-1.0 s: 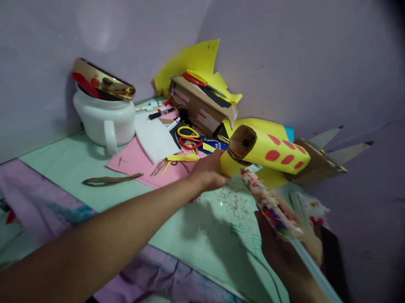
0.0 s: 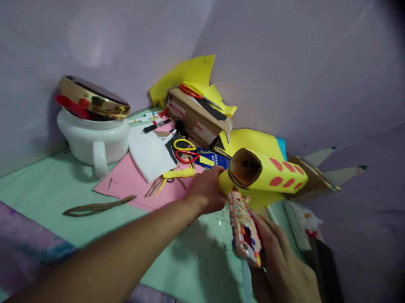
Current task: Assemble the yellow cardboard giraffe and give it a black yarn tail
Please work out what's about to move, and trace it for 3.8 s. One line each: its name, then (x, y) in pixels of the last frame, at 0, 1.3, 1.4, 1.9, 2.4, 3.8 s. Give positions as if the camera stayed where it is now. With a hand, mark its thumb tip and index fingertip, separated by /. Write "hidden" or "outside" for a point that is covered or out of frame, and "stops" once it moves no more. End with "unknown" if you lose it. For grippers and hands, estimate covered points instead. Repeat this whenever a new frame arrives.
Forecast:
yellow cardboard giraffe with red spots: (278, 175) (285, 176) (282, 174) (270, 159) (267, 158) (274, 167)
floral patterned hot glue gun: (244, 227) (322, 242) (329, 244) (306, 197) (282, 208) (276, 218)
left hand: (232, 198)/(228, 176) (237, 203)/(237, 181) (238, 201)/(236, 179) (238, 195)/(233, 176) (233, 193)/(231, 173) (230, 197)/(232, 173)

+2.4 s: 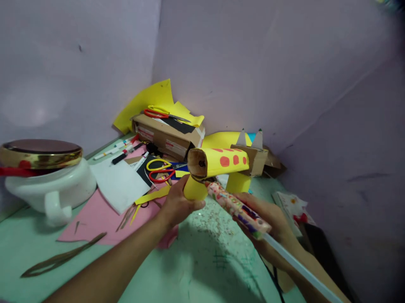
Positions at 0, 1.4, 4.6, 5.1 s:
yellow cardboard giraffe with red spots: (228, 162) (234, 169) hidden hidden
floral patterned hot glue gun: (238, 210) (240, 220) hidden hidden
right hand: (235, 220)/(227, 203) (235, 225)/(234, 215) unknown

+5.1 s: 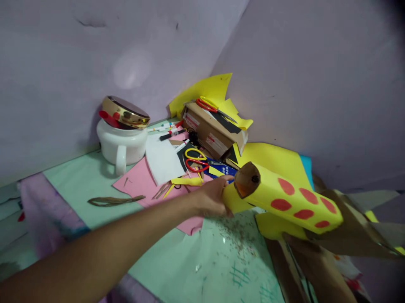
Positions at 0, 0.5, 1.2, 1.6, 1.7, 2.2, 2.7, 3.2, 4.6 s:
yellow cardboard giraffe with red spots: hidden (299, 194) (307, 198) (298, 193) (296, 192) (290, 192) (286, 188) (293, 195) (292, 191)
flat brown cardboard strip: (286, 274) (286, 274) (286, 274) (286, 274) (286, 274) (286, 274) (286, 274) (286, 274) (314, 276)

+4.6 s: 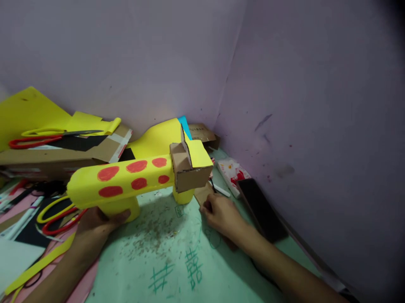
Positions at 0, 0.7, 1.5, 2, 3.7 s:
yellow cardboard giraffe with red spots: (149, 175) (154, 173) (158, 173) (155, 176) (153, 174)
flat brown cardboard strip: (212, 209) (220, 227) stops
left hand: (134, 211)/(126, 200) (131, 212)/(119, 197) (122, 220)/(116, 192) (124, 220)/(112, 191) (80, 284)/(87, 250)
right hand: (204, 208)/(205, 210) (179, 195)/(183, 177) (191, 211)/(199, 186) (82, 231)/(97, 180) (225, 286)/(224, 285)

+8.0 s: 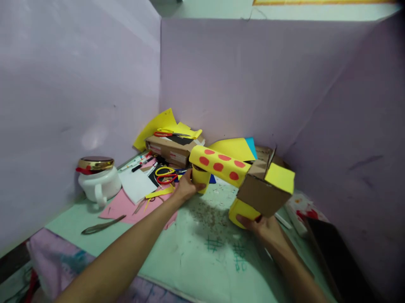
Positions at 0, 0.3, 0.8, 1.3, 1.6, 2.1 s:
yellow cardboard giraffe with red spots: (235, 172) (236, 152) (235, 155) (236, 163) (235, 167) (238, 173)
left hand: (202, 176)/(201, 172) (202, 176)/(194, 164) (202, 178)/(196, 166) (202, 180)/(196, 169) stops
right hand: (239, 214)/(244, 197) (250, 197)/(250, 188) (254, 195)/(253, 186) (247, 207)/(252, 197) (245, 211)/(248, 201) (241, 215)/(245, 201)

